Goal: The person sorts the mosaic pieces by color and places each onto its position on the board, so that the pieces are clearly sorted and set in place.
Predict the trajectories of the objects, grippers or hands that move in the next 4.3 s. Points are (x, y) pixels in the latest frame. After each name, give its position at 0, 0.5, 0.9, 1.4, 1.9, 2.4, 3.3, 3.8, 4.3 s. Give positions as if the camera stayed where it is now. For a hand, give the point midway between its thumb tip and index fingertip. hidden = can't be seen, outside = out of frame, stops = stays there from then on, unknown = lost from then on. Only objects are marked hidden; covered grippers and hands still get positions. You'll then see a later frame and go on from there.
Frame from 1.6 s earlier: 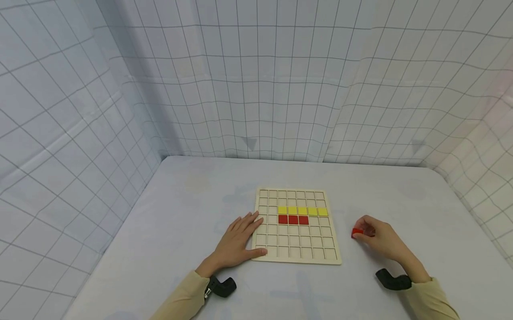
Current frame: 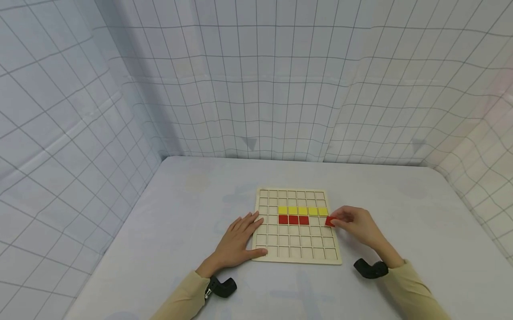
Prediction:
red square mosaic tile: (329, 221) (321, 219) (317, 219) stops
right hand: (323, 221) (315, 217) (311, 217) (309, 218) (309, 219) (308, 219) (308, 219) (314, 221) (337, 222)

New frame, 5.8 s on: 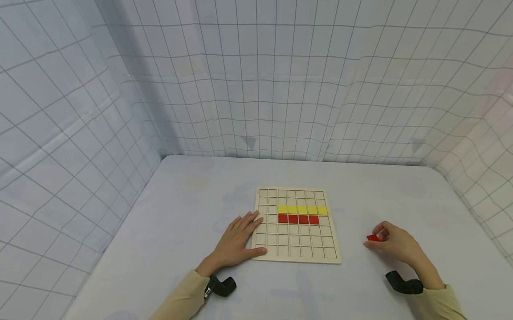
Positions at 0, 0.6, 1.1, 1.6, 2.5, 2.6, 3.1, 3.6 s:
red square mosaic tile: (374, 238) (371, 236) (368, 234) (365, 232) (341, 224) (339, 223) (328, 220) (324, 220)
right hand: (361, 239) (359, 237) (356, 236) (353, 234) (334, 225) (331, 225) (321, 221) (318, 218)

